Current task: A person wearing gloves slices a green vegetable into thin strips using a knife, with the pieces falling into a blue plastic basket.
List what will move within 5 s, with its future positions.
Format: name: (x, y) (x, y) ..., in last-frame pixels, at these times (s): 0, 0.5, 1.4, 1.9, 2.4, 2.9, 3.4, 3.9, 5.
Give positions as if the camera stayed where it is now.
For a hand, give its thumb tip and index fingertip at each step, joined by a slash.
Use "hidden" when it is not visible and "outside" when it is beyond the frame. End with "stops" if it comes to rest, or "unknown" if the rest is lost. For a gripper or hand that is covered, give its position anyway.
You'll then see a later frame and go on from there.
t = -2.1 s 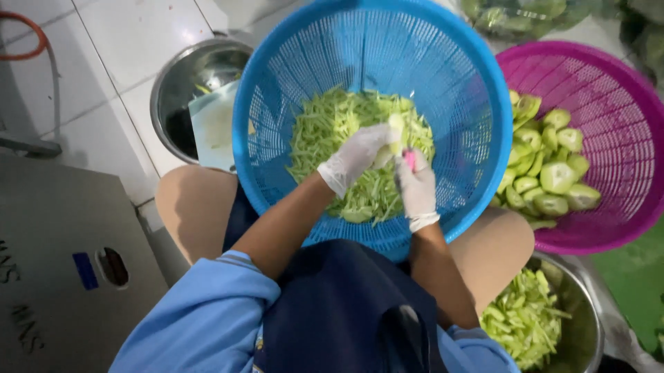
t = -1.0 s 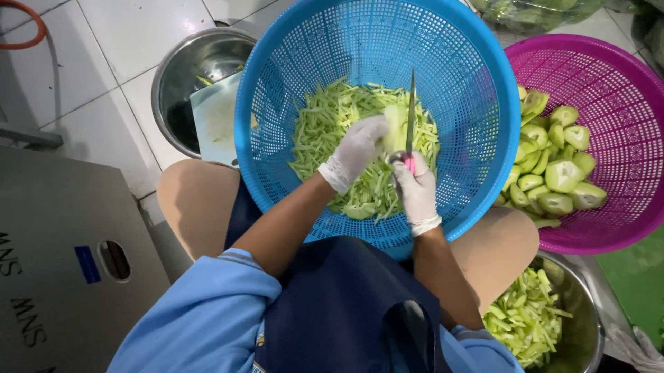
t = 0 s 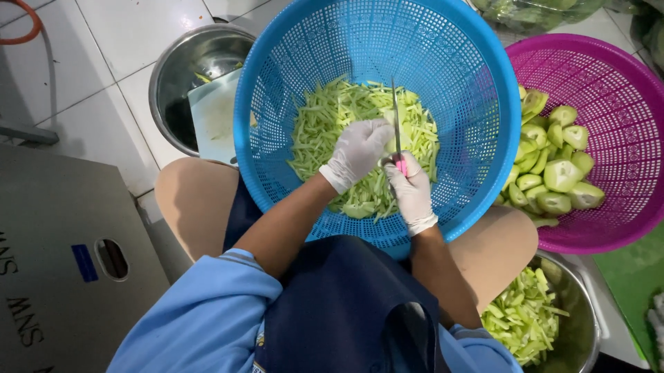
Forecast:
pink-handled knife: (397, 135) (410, 128) (386, 140) (392, 138) (381, 143) (386, 137) (394, 140) (405, 135) (413, 145)
pale green vegetable piece: (388, 124) (370, 112) (370, 104) (381, 120) (363, 92) (375, 101) (386, 124) hidden hidden
left hand: (390, 130)/(388, 148) (373, 129)/(377, 128) (371, 103)/(371, 103) (381, 114)/(384, 112) (365, 98)/(374, 76) (374, 107)/(378, 85) (388, 119)/(389, 113) (361, 120)/(360, 124) (351, 160)/(345, 163)
right hand: (388, 169)/(386, 165) (398, 159)/(392, 157) (382, 171)/(377, 168) (383, 169)/(380, 163) (373, 177)/(369, 170) (378, 171)/(376, 166) (384, 171)/(381, 168) (399, 163)/(392, 163) (408, 166)/(403, 165)

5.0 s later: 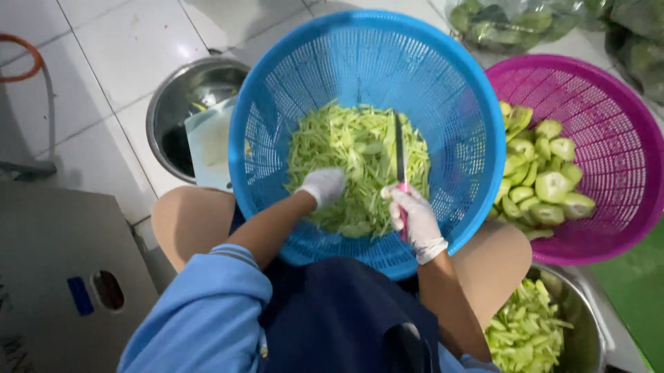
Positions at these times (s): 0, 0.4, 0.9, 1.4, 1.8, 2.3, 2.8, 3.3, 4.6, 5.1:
pink-handled knife: (400, 170) (375, 170) (372, 172) (374, 168) (378, 166) (407, 165) (393, 168) (366, 173) (390, 163) (381, 175)
pale green vegetable piece: hidden (363, 142) (367, 152) (374, 162) (377, 164) hidden hidden hidden hidden hidden
pale green vegetable piece: hidden hidden hidden hidden hidden hidden hidden (357, 140) (368, 152) (366, 149)
left hand: (342, 183)/(337, 185) (361, 133)/(365, 127) (364, 142)/(377, 140) (368, 147)/(377, 145) (369, 143)/(383, 147) (335, 165)/(324, 163) (326, 197)/(323, 198) (354, 139)/(360, 134) (366, 150)/(374, 146) (366, 146)/(370, 141)
right hand: (397, 190)/(392, 188) (367, 202)/(363, 197) (366, 203)/(366, 198) (370, 198)/(372, 194) (374, 194)/(379, 192) (400, 187)/(394, 183) (386, 191)/(383, 191) (363, 205)/(361, 196) (383, 196)/(378, 193) (376, 203)/(371, 200)

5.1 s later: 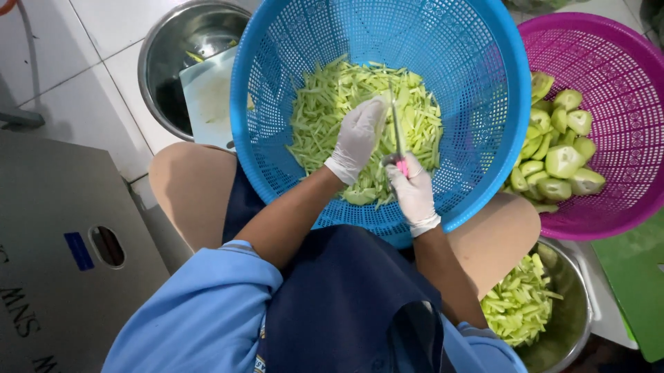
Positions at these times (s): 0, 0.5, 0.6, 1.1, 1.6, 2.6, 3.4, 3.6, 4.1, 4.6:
pink-handled knife: (397, 139) (391, 141) (387, 147) (386, 142) (385, 138) (399, 136) (476, 128) (476, 134) (451, 128) (413, 130)
pale green vegetable piece: (383, 110) (373, 99) (370, 99) (376, 101) (389, 115) (397, 117) hidden hidden hidden hidden
pale green vegetable piece: hidden hidden hidden hidden hidden hidden hidden hidden (416, 74) (402, 113)
left hand: (384, 106)/(388, 101) (372, 94)/(380, 91) (366, 79)/(372, 78) (373, 78)/(377, 77) (382, 99)/(385, 101) (397, 132)/(402, 123) (411, 109)/(404, 111) (406, 111)/(403, 113) (413, 71)/(410, 79) (394, 105)/(402, 100)
right hand: (390, 170)/(385, 166) (383, 174)/(382, 168) (379, 181)/(378, 176) (381, 175)/(380, 172) (384, 168)/(386, 168) (391, 167)/(390, 162) (456, 157)/(444, 156) (456, 161)/(445, 159) (432, 155)/(427, 155) (399, 160)/(399, 158)

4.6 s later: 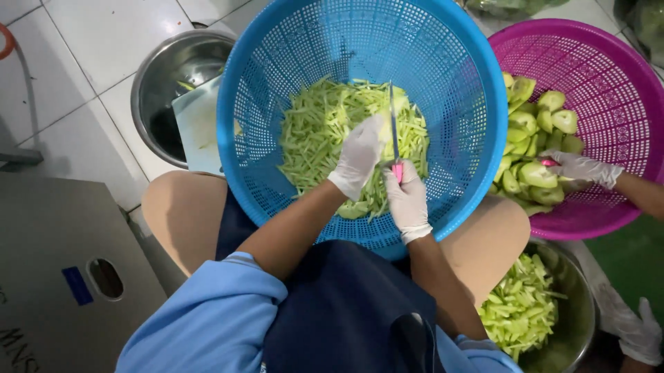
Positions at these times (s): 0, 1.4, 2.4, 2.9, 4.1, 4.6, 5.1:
pink-handled knife: (395, 143) (376, 152) (379, 149) (392, 151) (381, 147) (379, 140) (387, 148)
pale green vegetable piece: (384, 126) (368, 119) (364, 131) (356, 127) (369, 137) (370, 141) (356, 130)
left hand: (375, 120)/(383, 114) (359, 124)/(369, 114) (363, 124)/(372, 134) (345, 114)/(358, 116) (367, 131)/(368, 122) (374, 131)/(375, 121) (359, 141)/(361, 132)
right hand: (385, 173)/(384, 171) (372, 185)/(374, 181) (376, 180)/(378, 178) (387, 179)/(386, 178) (381, 180)/(382, 183) (378, 173)/(382, 171) (379, 175)/(384, 178)

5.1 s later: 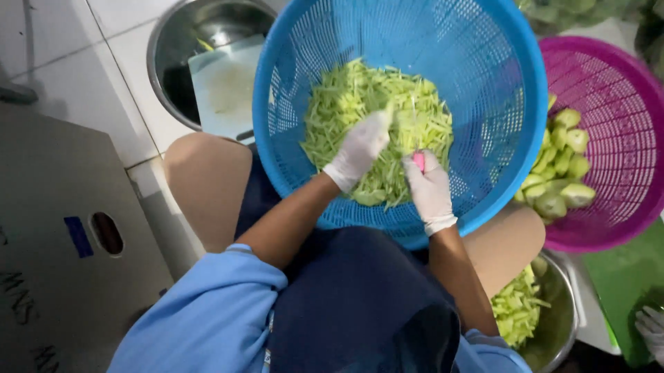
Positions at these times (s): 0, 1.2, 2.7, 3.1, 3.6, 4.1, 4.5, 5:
pink-handled knife: (416, 137) (404, 139) (405, 150) (401, 148) (395, 154) (455, 144) (477, 148) (455, 148)
pale green vegetable piece: (387, 114) (396, 122) (388, 125) (393, 126) (387, 124) hidden hidden hidden
left hand: (388, 125)/(392, 116) (387, 116)/(398, 127) (384, 120)/(393, 122) (386, 127)/(396, 127) (378, 117)/(391, 123) (376, 112)/(369, 112) (389, 121)/(393, 115) (420, 111)/(409, 105)
right hand: (403, 162)/(408, 167) (395, 173)/(396, 174) (399, 179)/(403, 184) (396, 178)/(397, 177) (393, 185)/(396, 186) (442, 172)/(437, 175) (458, 174)/(452, 176) (439, 171)/(437, 172)

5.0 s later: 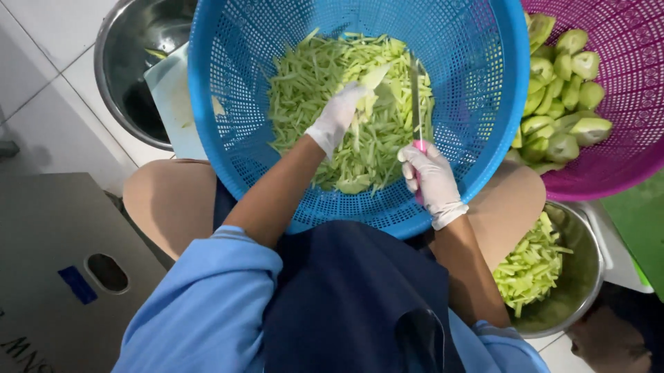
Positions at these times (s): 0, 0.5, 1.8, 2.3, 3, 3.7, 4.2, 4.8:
pink-handled knife: (418, 122) (382, 125) (381, 133) (399, 117) (385, 133) (389, 128) (397, 113) (449, 115)
pale green vegetable piece: (371, 81) (372, 82) (362, 104) (375, 118) (368, 102) (378, 97) (370, 148) hidden
left hand: (377, 86)/(369, 80) (367, 80)/(376, 79) (358, 85)/(355, 100) (370, 102)/(371, 117) (363, 93)/(365, 103) (376, 104)/(374, 95) (384, 137)/(384, 135) (375, 91)/(370, 93)
right hand: (406, 151)/(405, 152) (380, 161)/(385, 156) (377, 166)/(383, 169) (388, 150)/(391, 158) (381, 170)/(381, 175) (385, 161)/(387, 162) (393, 146)/(395, 150) (432, 142)/(432, 163)

